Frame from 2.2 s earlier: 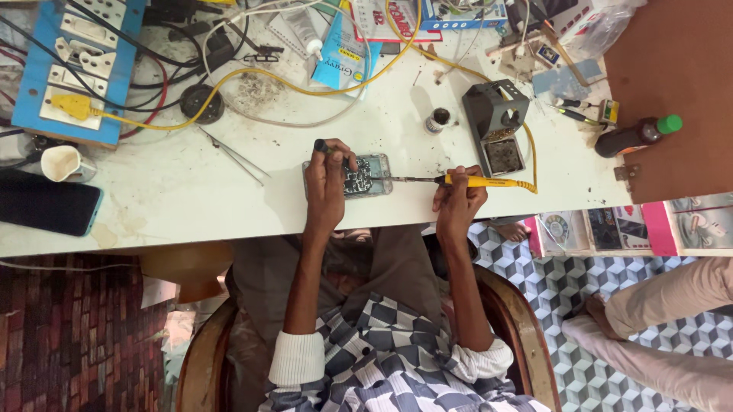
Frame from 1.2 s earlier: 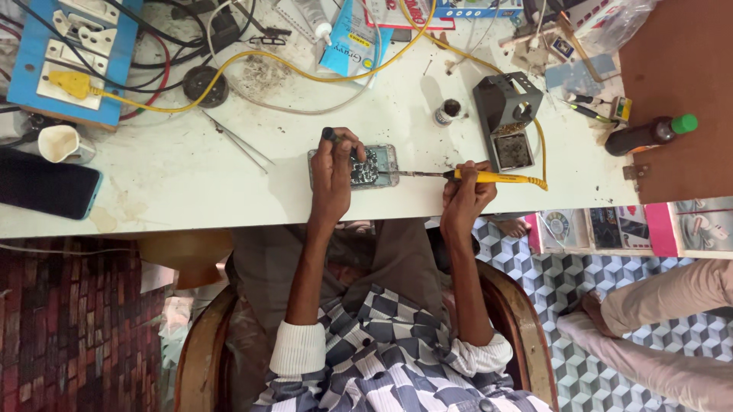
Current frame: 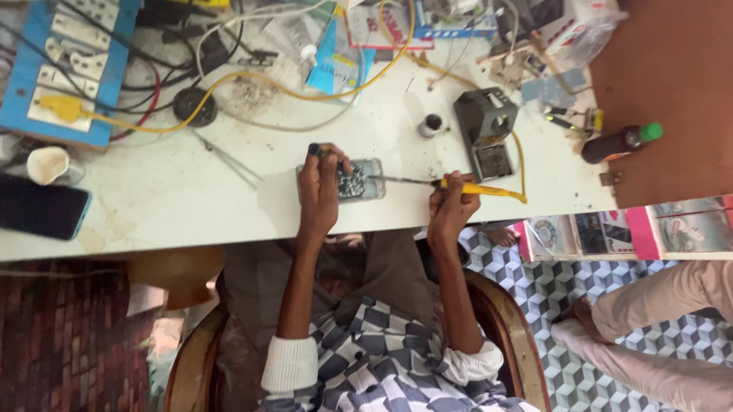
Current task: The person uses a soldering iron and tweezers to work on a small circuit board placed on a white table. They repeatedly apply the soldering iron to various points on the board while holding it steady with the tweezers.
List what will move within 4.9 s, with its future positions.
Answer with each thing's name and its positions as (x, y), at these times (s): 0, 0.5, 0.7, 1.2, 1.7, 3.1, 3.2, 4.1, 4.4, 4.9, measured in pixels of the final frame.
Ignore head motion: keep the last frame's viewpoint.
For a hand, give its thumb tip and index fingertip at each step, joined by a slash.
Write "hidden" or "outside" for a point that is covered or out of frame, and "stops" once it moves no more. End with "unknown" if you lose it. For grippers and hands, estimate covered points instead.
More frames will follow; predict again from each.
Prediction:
yellow soldering iron: (452, 185) (450, 184) (452, 184) (450, 187) (450, 187) (466, 219) (466, 218) (467, 216) (476, 215) (487, 236)
round dark metal disc: (195, 106) (195, 106) (195, 106) (197, 111) (218, 154) (391, 180) (390, 182) stops
small black and green screwdriver: (320, 152) (285, 142) (216, 135) (180, 121) (194, 172) (384, 225) (381, 225) (378, 232) (375, 236) (370, 243)
left hand: (331, 153)/(342, 156) (295, 147)/(305, 147) (244, 130)/(215, 139) (223, 119)/(186, 129) (246, 163)/(207, 177) (384, 197)/(371, 173) (387, 200)/(370, 174) (385, 201)/(366, 178) (383, 205)/(367, 187) (388, 206)/(355, 185)
right hand: (458, 170)/(448, 181) (457, 171)/(449, 181) (457, 173)/(448, 182) (456, 174)/(445, 184) (459, 176)/(449, 183) (471, 207)/(471, 216) (473, 207)/(471, 215) (477, 201)/(473, 212) (486, 205)/(484, 210) (503, 223)/(495, 232)

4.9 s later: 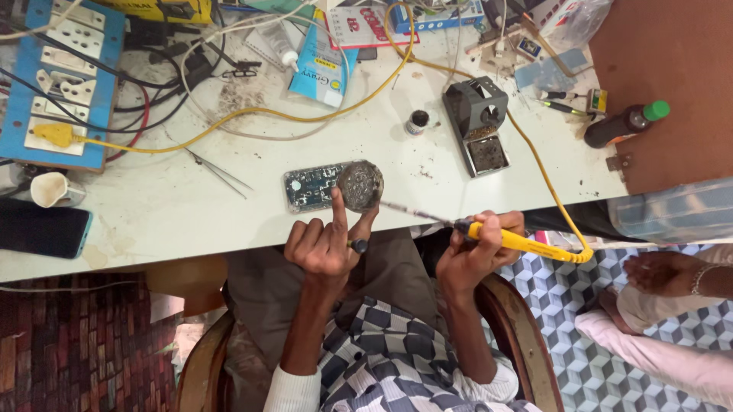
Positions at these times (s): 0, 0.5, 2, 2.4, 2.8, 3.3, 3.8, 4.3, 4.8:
yellow soldering iron: (479, 231) (486, 230) (477, 233) (482, 224) (479, 227) (467, 222) (492, 207) (453, 172) (439, 155)
round dark metal disc: (360, 185) (365, 194) (352, 201) (363, 201) (364, 195) (347, 197) (322, 175) (250, 155) (237, 150)
small black and green screwdriver: (354, 245) (353, 256) (334, 263) (343, 263) (351, 256) (332, 257) (310, 222) (238, 173) (247, 175)
left hand: (373, 205)/(334, 186) (370, 213)/(337, 197) (352, 216)/(324, 204) (366, 216)/(335, 201) (367, 212)/(339, 196) (357, 215)/(322, 197) (341, 192)/(296, 172) (274, 162)/(221, 159) (260, 166)/(267, 155)
right hand: (494, 217)/(487, 227) (503, 217)/(494, 227) (487, 220)/(481, 225) (497, 209)/(489, 218) (493, 213)/(488, 222) (476, 207)/(473, 215) (509, 194)/(498, 205) (455, 167)/(453, 161) (456, 149)/(434, 149)

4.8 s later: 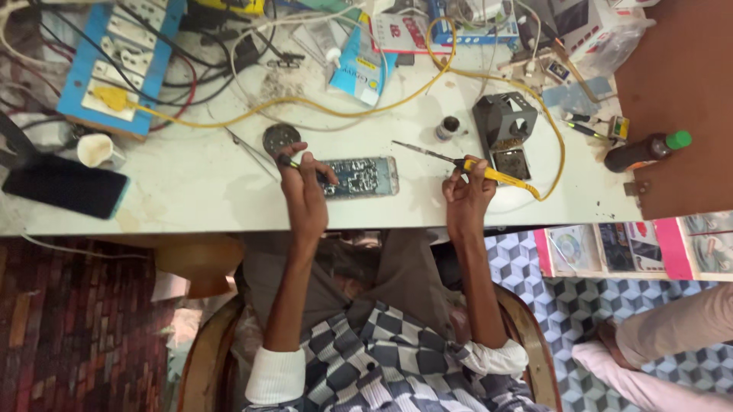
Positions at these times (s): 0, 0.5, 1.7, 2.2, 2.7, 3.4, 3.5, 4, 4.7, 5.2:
yellow soldering iron: (470, 166) (471, 177) (458, 183) stops
small black and green screwdriver: (292, 164) (318, 145) (325, 152) (321, 154) (335, 153) (330, 158) stops
left hand: (306, 156)/(312, 147) (332, 138)/(338, 132) (332, 153)/(343, 148) (330, 152)/(344, 150) (342, 154)/(356, 152) (338, 157)/(351, 155) (339, 157)/(352, 155) (333, 157)/(347, 156) stops
right hand: (487, 161)/(465, 159) (484, 172)/(464, 171) (462, 170)/(456, 182) (465, 170)/(458, 183) stops

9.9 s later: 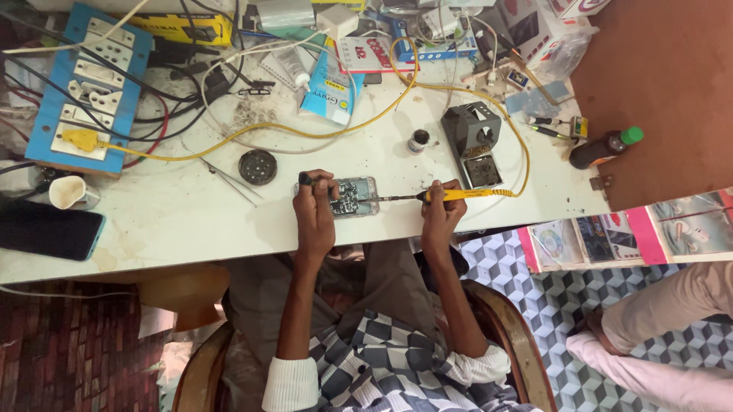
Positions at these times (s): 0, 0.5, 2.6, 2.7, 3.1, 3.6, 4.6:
yellow soldering iron: (436, 196) (436, 193) hidden hidden (477, 168) (442, 193) (437, 191)

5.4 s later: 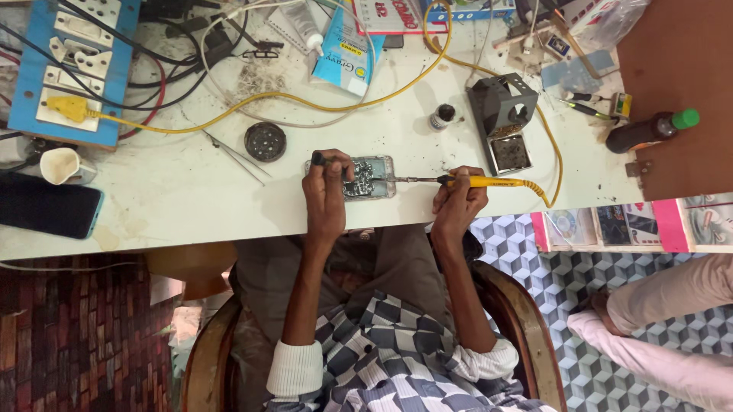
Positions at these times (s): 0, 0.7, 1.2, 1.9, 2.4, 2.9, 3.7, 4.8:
yellow soldering iron: (457, 181) (462, 183) (467, 180) (473, 181) (468, 180) stops
right hand: (465, 168)/(455, 174) (466, 171)/(457, 176) (472, 172)/(463, 173) (479, 176)/(468, 177) (474, 168)/(462, 173) stops

